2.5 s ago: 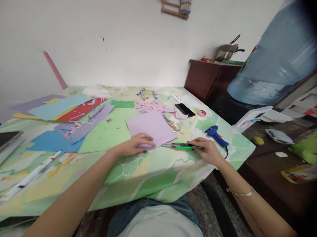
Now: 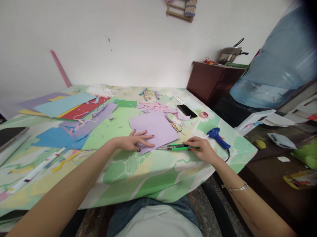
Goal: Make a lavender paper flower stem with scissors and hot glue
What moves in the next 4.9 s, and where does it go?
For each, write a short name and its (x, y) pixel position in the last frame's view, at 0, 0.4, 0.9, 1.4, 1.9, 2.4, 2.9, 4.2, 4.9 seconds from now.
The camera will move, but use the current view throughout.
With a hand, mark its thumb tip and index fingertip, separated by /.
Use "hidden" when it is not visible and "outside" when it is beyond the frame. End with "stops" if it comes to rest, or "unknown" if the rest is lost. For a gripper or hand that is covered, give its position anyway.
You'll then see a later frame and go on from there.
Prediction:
green utility knife: (181, 147) (182, 147) (182, 148) (180, 150) (188, 148) (178, 150) (178, 150) (175, 151) (172, 151)
left hand: (137, 150)/(154, 147) (136, 150)/(154, 146) (136, 149)/(154, 146) (136, 149)/(154, 146) (137, 150)/(155, 142) (137, 150)/(154, 147) (145, 149)/(156, 142) stops
right hand: (191, 148)/(182, 144) (192, 148)/(183, 144) (191, 149)/(183, 146) (192, 150)/(183, 146) (197, 149)/(190, 144) (189, 151)/(180, 147) (188, 151)/(180, 146) (186, 151)/(176, 147) (183, 151)/(173, 147)

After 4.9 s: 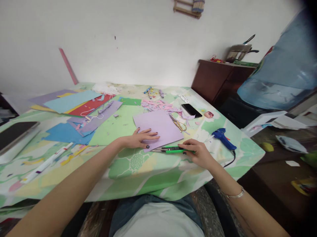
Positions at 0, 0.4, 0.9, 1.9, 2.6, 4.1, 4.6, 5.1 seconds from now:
green utility knife: (176, 150) (176, 150) (175, 151) (178, 151) (192, 129) (196, 132) stops
left hand: (148, 147)/(159, 138) (148, 147)/(160, 138) (148, 146)/(160, 138) (148, 146)/(159, 136) (159, 145)/(162, 144) (156, 120)/(155, 117) (155, 118)/(152, 114) (155, 119)/(153, 112)
right hand: (187, 150)/(177, 146) (188, 151)/(178, 146) (187, 151)/(177, 147) (191, 152)/(182, 147) (193, 135)/(188, 126) (155, 119)/(154, 122) (156, 119)/(156, 119) (156, 119)/(157, 119)

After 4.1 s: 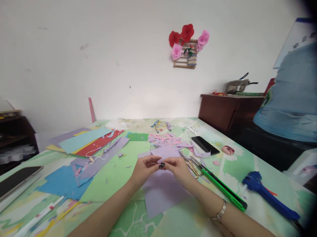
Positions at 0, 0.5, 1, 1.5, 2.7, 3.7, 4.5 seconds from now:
left hand: (162, 165)/(162, 159) (161, 162)/(158, 155) (161, 163)/(159, 153) (161, 164)/(160, 156) (160, 163)/(160, 157) stops
right hand: (161, 164)/(160, 166) (162, 164)/(162, 163) (163, 163)/(164, 162) (163, 163)/(166, 162) (160, 165)/(163, 164) (160, 166)/(161, 163) (159, 166)/(161, 165)

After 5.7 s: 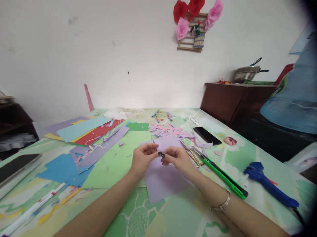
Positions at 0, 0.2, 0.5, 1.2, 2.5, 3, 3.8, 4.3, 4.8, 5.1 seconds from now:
lavender paper sheet: (166, 170) (166, 170) (166, 170) (166, 170) (166, 170) (166, 170) (170, 163) (167, 165) stops
small lavender paper strip: (161, 151) (161, 151) (161, 152) (163, 152) (162, 149) (154, 145) (153, 139) (152, 139) (155, 142) (156, 144)
gold-handled scissors: (192, 153) (192, 153) (192, 153) (192, 153) (192, 153) (190, 153) (196, 130) (177, 145) (167, 159) (167, 159)
left hand: (162, 152)/(158, 147) (161, 153)/(158, 147) (162, 153)/(159, 148) (163, 155)/(161, 147) (162, 153)/(158, 151) (155, 145)/(152, 146) (154, 143)/(153, 143) (152, 141)/(152, 142) (156, 145)/(155, 146) (160, 147)/(159, 150)
right hand: (162, 154)/(163, 156) (161, 156)/(162, 158) (161, 156)/(161, 159) (165, 155)/(164, 157) (165, 154)/(163, 156) (195, 155)/(192, 153) (197, 135)/(197, 128) (173, 146)/(175, 147) (162, 158)/(166, 166) (162, 158)/(165, 165)

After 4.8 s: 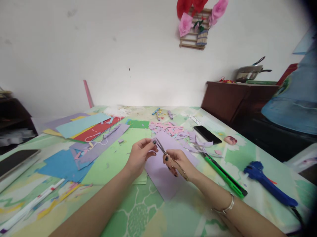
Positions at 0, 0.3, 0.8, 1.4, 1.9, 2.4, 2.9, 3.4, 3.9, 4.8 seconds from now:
small lavender paper strip: (156, 140) (157, 142) (158, 143) (158, 143) (158, 144) (158, 143) (164, 152) (165, 149) (160, 143) (159, 144)
gold-handled scissors: (168, 157) (169, 157) (168, 157) (167, 156) (167, 157) (169, 153) (171, 151) (172, 151) (170, 153) (169, 154)
left hand: (157, 142)/(156, 144) (161, 145)/(160, 147) (161, 145)/(160, 147) (161, 146)/(160, 147) (161, 145)/(159, 147) (160, 147)/(159, 147) (166, 154)/(164, 157) (165, 149)/(164, 150) (161, 146)/(161, 146) (161, 147)/(161, 147)
right hand: (163, 156)/(166, 164) (162, 155)/(165, 162) (161, 157)/(167, 163) (161, 157)/(168, 164) (159, 159)/(167, 163) (162, 154)/(169, 160) (164, 153)/(168, 155) (165, 152)/(169, 154) (166, 156)/(173, 160) (164, 157)/(171, 161)

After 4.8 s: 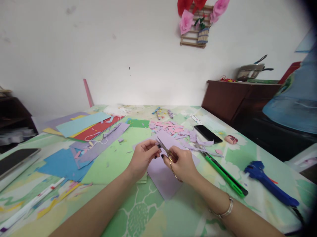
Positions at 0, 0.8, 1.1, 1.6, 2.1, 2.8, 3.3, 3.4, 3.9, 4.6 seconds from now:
left hand: (162, 146)/(161, 147) (161, 145)/(161, 147) (160, 146)/(160, 147) (159, 146)/(158, 147) (158, 147)/(157, 147) (159, 146)/(159, 147) (160, 143)/(159, 139) (161, 145)/(160, 142) (163, 148)/(161, 145) (161, 147)/(159, 143)
right hand: (165, 156)/(171, 161) (166, 156)/(172, 162) (166, 156)/(173, 162) (167, 156)/(173, 162) (168, 156)/(173, 160) (170, 152)/(177, 158) (167, 155)/(173, 158) stops

